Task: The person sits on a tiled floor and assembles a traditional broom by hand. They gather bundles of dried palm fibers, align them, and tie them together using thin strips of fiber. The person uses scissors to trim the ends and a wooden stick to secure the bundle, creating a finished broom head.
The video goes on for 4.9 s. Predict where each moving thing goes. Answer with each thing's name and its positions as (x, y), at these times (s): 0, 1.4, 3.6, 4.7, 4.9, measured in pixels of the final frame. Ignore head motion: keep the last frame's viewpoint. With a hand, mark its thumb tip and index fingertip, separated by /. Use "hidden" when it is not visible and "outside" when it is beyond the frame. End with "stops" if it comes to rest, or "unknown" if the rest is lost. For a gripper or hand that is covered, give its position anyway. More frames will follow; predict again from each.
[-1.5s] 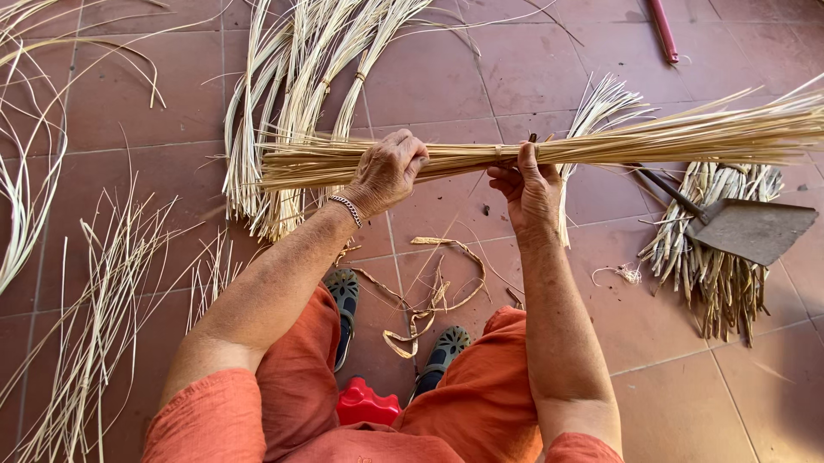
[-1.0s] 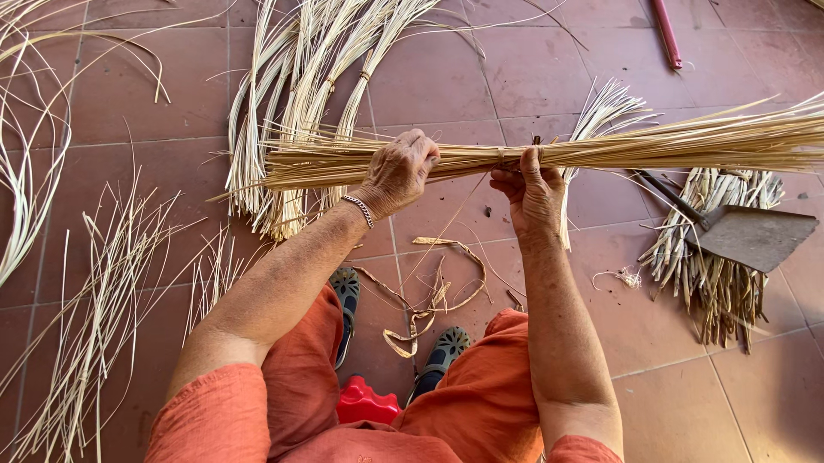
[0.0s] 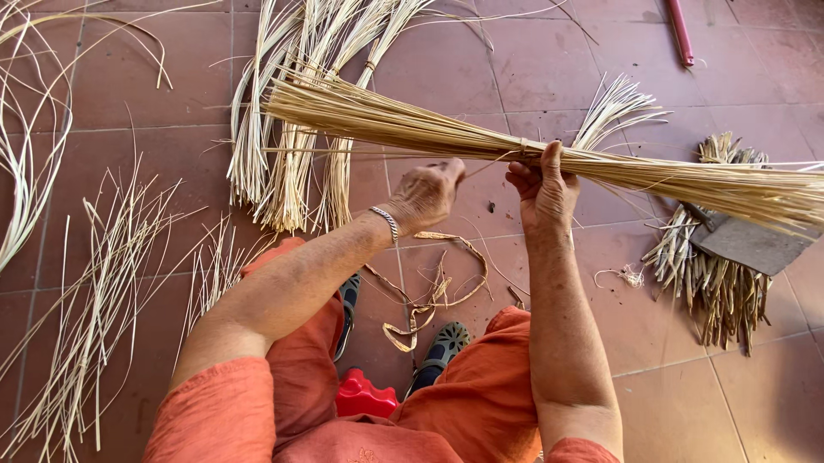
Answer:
thick golden fiber bundle: (534, 153) (460, 160) hidden (375, 209) (371, 203)
black metal scissors: hidden hidden (550, 315) (514, 327) (510, 331)
left hand: (451, 183)/(454, 179) (393, 160)/(410, 150) (462, 193)/(459, 156) (417, 223)/(394, 229) (414, 221)/(389, 225)
right hand: (558, 145)/(545, 150) (503, 147)/(484, 155) (540, 229)/(536, 216) (494, 339)/(515, 332) (493, 335)/(518, 337)

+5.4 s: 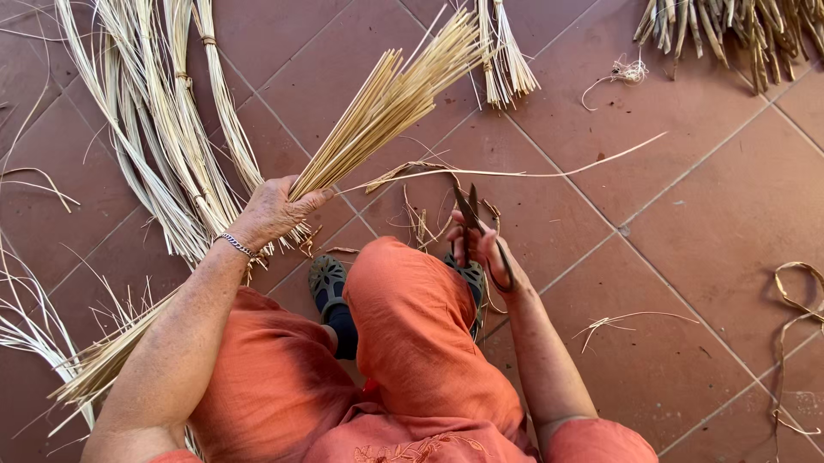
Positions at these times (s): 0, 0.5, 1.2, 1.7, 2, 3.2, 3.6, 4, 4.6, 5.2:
thick golden fiber bundle: (281, 208) (275, 221) (276, 221) (277, 220) (250, 172) (179, 137) outside outside outside outside
black metal scissors: (478, 231) (467, 208) (458, 209) (461, 223) (532, 254) (533, 248) stops
thin pale fiber bundle, fanned tip: (511, 49) (511, 49) (511, 49) (511, 49) (511, 49) (511, 49) (511, 49) (511, 49) outside (498, 6)
thin pale fiber bundle: (492, 64) (492, 64) (492, 64) (492, 64) (492, 64) (492, 64) (492, 64) (492, 64) outside outside
left hand: (331, 195)/(315, 202) (329, 218)/(318, 218) (328, 218)/(311, 230) (326, 211)/(313, 214) (280, 172)/(273, 164) (195, 111)/(188, 74) (284, 159)/(272, 127) (285, 186)/(284, 155) (287, 217)/(294, 206) (291, 221)/(299, 216)
right hand: (494, 234)/(456, 214) (472, 196)/(451, 191) (458, 198)/(437, 205) (450, 217)/(449, 217) (515, 258)/(537, 236) (417, 236)/(417, 217) (413, 143)/(420, 126) (386, 59)/(414, 12) (518, 89)/(533, 75) (508, 105)/(523, 95)

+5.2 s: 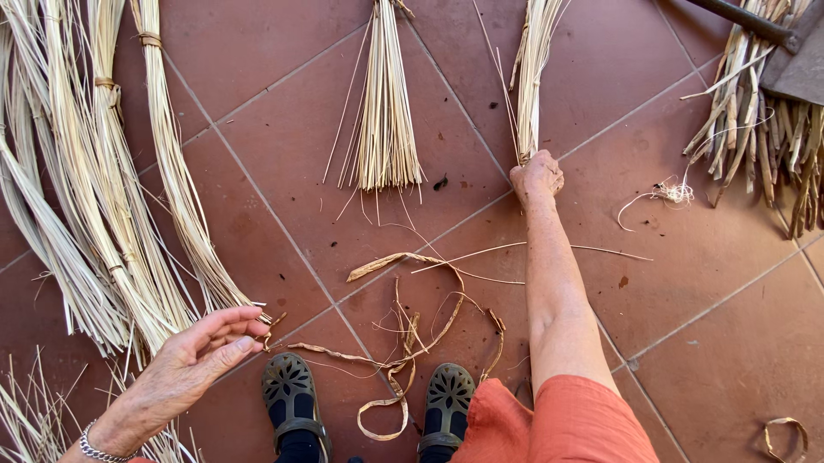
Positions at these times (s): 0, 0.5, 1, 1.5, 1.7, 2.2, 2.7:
thin pale fiber bundle, fanned tip: (534, 64) (545, 57) (531, 101) (490, 131) (464, 129) (465, 141) (465, 142)
thin pale fiber bundle: (527, 64) (537, 58) (513, 109) (477, 136) (451, 133) (447, 147) (434, 148)
left hand: (248, 337)/(258, 316) (269, 338)/(275, 319) (445, 213)/(432, 199) (445, 176)/(438, 183) (421, 175)/(423, 177) (441, 218)/(429, 224) (418, 217)/(416, 223)
right hand: (519, 171)/(537, 162) (515, 172)/(522, 164) (463, 238)/(471, 230) (440, 270)/(445, 259) (439, 268)/(445, 263) (445, 259)/(448, 256) (470, 253)/(463, 257)

